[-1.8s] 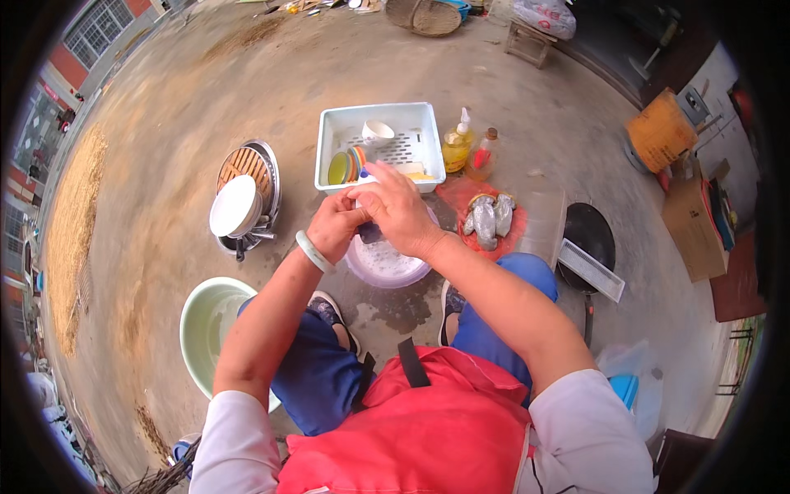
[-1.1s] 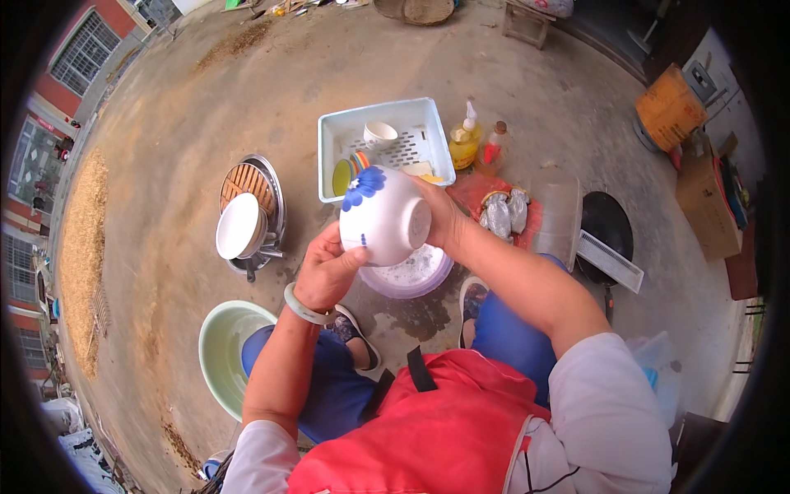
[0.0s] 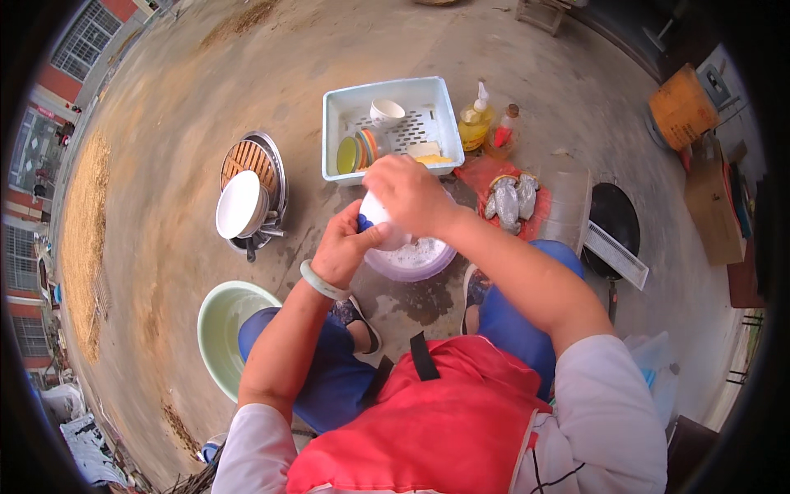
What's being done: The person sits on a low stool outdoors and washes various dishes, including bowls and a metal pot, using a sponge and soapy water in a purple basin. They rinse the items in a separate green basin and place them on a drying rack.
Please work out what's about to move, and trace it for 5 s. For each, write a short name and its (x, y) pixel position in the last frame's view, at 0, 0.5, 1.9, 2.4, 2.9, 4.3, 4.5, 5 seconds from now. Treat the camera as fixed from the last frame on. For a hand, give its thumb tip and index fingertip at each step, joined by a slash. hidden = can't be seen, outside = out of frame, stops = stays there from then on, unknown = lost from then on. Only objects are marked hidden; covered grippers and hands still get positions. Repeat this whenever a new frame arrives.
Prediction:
white bowl with blue flowers: (383, 220) (368, 173) (357, 181) (358, 179) (363, 178) (355, 174) (361, 171) (366, 166)
left hand: (391, 229)/(392, 204) (341, 187)/(352, 160) (316, 173)/(336, 156) (321, 177)/(341, 156) (320, 174)/(345, 158) (304, 170)/(335, 155) (317, 170)/(345, 153) (336, 185)/(351, 159)
right hand: (372, 184)/(374, 181) (419, 138)/(394, 141) (381, 167)/(378, 141) (383, 151)/(375, 133) (376, 156)/(384, 128) (377, 164)/(371, 131) (386, 149)/(379, 126) (400, 164)/(385, 120)

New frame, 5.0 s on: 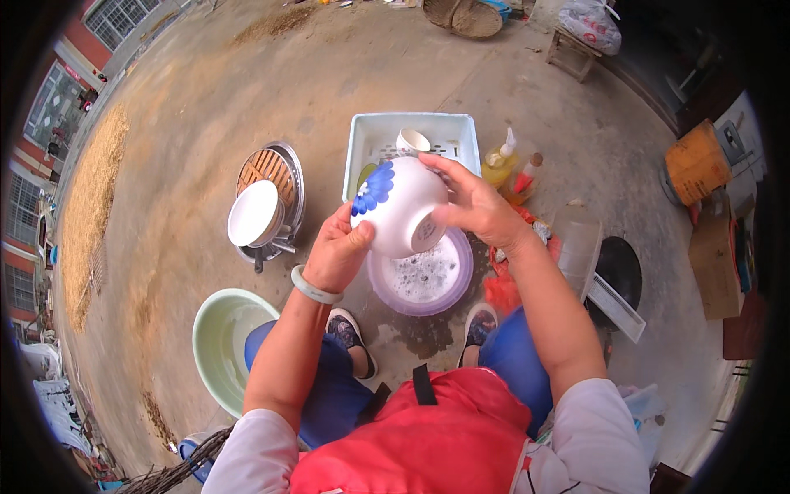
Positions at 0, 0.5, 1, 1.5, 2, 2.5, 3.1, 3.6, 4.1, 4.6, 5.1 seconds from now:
white bowl with blue flowers: (399, 206) (398, 226) (412, 219) (415, 233) (412, 235) (415, 238) (415, 238) (414, 248) (392, 247) (412, 197) (373, 174)
left hand: (368, 222)/(383, 195) (398, 243)/(401, 221) (378, 251)/(391, 218) (388, 240)/(387, 233) (390, 244)/(389, 233) (392, 245)/(390, 235) (394, 245)/(391, 236) (407, 254)/(414, 239) (404, 255)/(410, 239) (393, 223)/(399, 193) (325, 181)/(351, 160)
right hand: (434, 211)/(422, 162) (391, 234)/(397, 183) (449, 161)/(419, 174) (430, 180)/(433, 207) (424, 181)/(424, 203) (423, 184)/(428, 206) (420, 185)/(427, 209) (410, 197)/(421, 220) (395, 222)/(396, 219) (457, 169)/(415, 162) (408, 239)/(408, 224)

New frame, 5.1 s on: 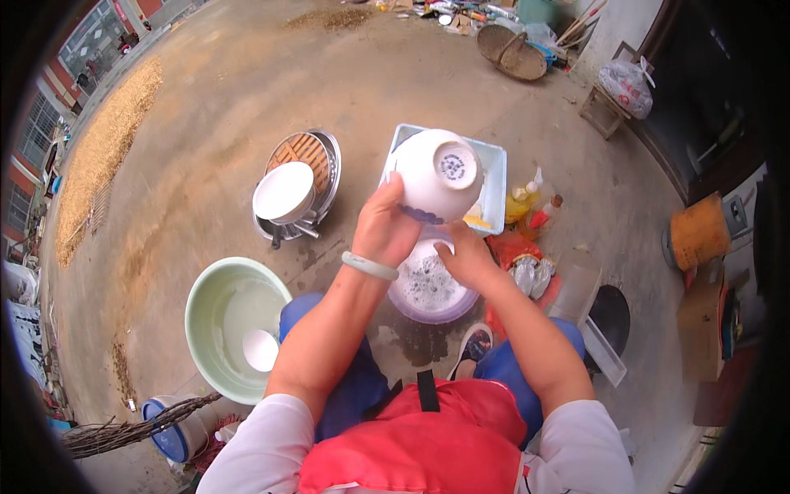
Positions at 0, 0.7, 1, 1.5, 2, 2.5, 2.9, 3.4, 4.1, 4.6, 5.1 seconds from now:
white bowl with blue flowers: (436, 175) (419, 163) (433, 172) (443, 186) (420, 189) (236, 298) (258, 309) stops
left hand: (394, 170)/(417, 159) (346, 172)/(376, 145) (375, 172)/(405, 155) (389, 180)/(424, 166) (368, 177)/(399, 162) (220, 293)/(228, 286) (259, 305)/(258, 305) (280, 313)/(280, 312) (259, 357)/(248, 353) (276, 364)/(276, 366) (262, 368)/(249, 354)
right hand: (439, 245)/(440, 231) (467, 227)/(471, 201) (469, 228)/(495, 180) (460, 202)/(479, 155) (459, 221)/(458, 200) (473, 245)/(470, 226) (470, 252)/(466, 236) (466, 254)/(461, 240) (464, 256)/(457, 243) stops

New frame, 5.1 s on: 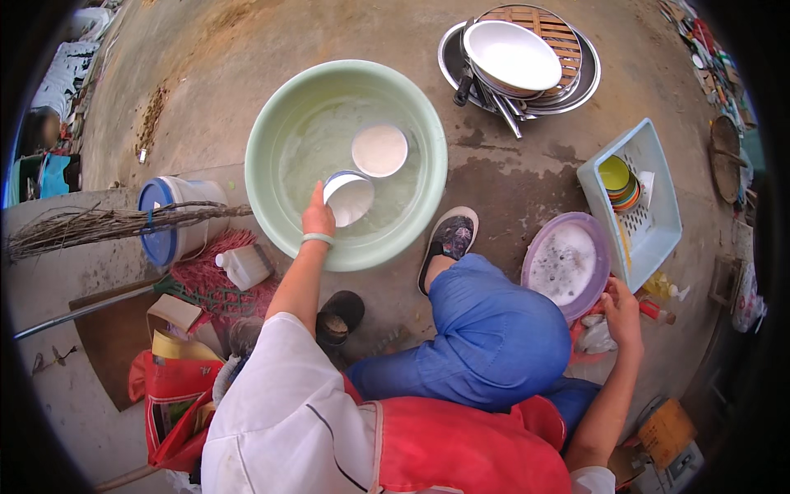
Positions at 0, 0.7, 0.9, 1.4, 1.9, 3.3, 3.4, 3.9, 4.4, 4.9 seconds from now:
white bowl with blue flowers: (379, 149) (379, 149) (379, 149) (379, 149) (379, 149) (379, 149) (379, 149) (379, 154) (382, 151) (361, 157)
white bowl with blue flowers: hidden (345, 199) (345, 199) (345, 199) (344, 198) (374, 145) (376, 148) (377, 153) (383, 154) (369, 182)
small white bowl: (347, 198) (308, 161) (299, 150) (306, 147) (316, 136) stops
left hand: (323, 207)/(320, 183) (303, 176)/(301, 166) (305, 176)/(312, 170) (306, 166)/(311, 168) (333, 209)/(330, 210) (356, 158)/(352, 158) (361, 161)/(353, 163) (372, 166)/(372, 170) (367, 164)/(359, 156) (340, 172)/(327, 146)

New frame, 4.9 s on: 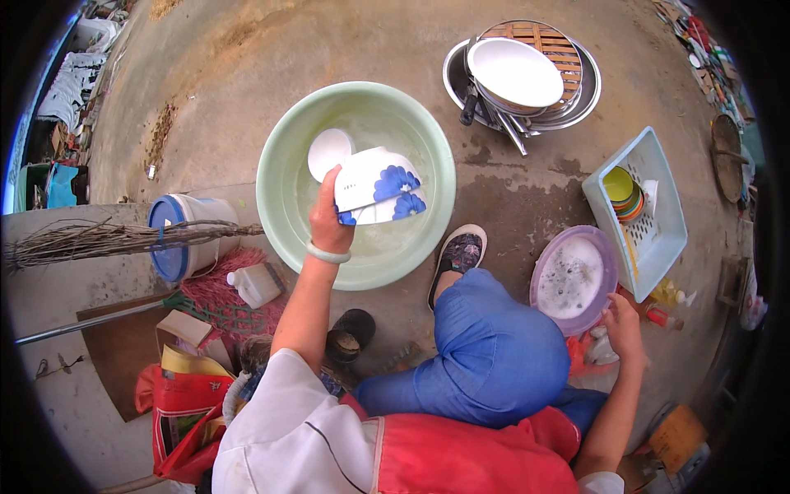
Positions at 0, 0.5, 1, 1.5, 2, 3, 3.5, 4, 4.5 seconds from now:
white bowl with blue flowers: (374, 179) (338, 168) (350, 153) (348, 138) (348, 134) (343, 129) (362, 152) (382, 158) (389, 160)
white bowl with blue flowers: (383, 204) (351, 215) (365, 209) (367, 196) (367, 190) (323, 137) (361, 151) (387, 173) (403, 184)
left hand: (352, 193)/(339, 167) (301, 185)/(280, 155) (294, 179)/(268, 138) (301, 163)/(259, 126) (299, 155)/(255, 119) (332, 163)/(330, 137) (356, 177)/(358, 159) (361, 193)/(343, 160) (368, 199)/(345, 158)
right hand: (605, 313)/(610, 295) (604, 315)/(609, 297) (602, 316)/(609, 299) (602, 316)/(608, 299) (601, 315)/(607, 298) (594, 314)/(599, 296) (592, 317)/(597, 300) (529, 242)/(535, 209) (433, 194)/(430, 177)

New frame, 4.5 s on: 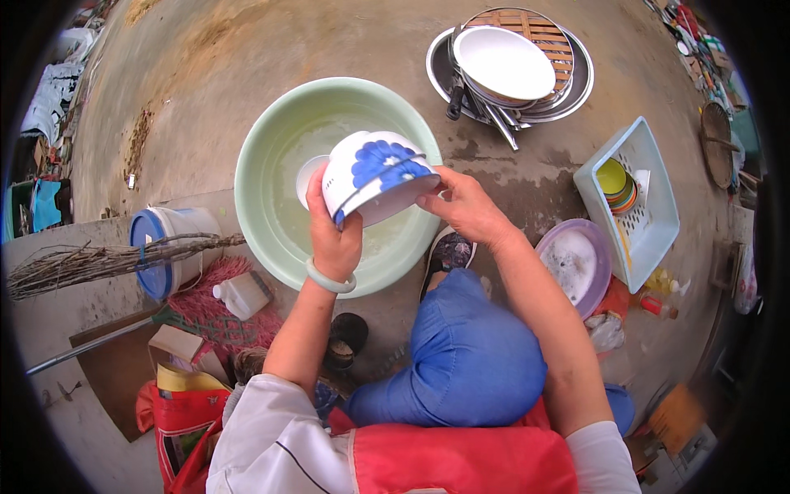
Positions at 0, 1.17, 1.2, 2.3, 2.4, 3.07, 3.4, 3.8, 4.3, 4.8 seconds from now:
white bowl with blue flowers: (373, 168) (314, 166) (303, 171) (309, 200) (318, 198) (362, 114) (474, 33) (496, 52) (501, 54) (494, 54)
white bowl with blue flowers: (389, 193) (328, 190) (311, 184) (311, 204) (321, 201) (376, 137) (475, 27) (497, 45) (502, 47) (493, 46)
left hand: (351, 206)/(325, 164) (307, 205)/(274, 182) (302, 206)/(275, 184) (309, 229)/(295, 208) (315, 227)/(298, 205) (325, 144)/(307, 109) (456, 44)/(450, 34) (480, 56)/(476, 58) (489, 58)/(485, 58) (475, 52)/(469, 55)
right hand: (421, 198)/(417, 178) (384, 194)/(371, 176) (382, 197)/(370, 181) (375, 203)/(360, 185) (367, 195)/(353, 171) (411, 218)/(401, 209) (432, 210)/(423, 200) (450, 213)/(441, 201) (473, 229)/(469, 221) (497, 234)/(496, 228)

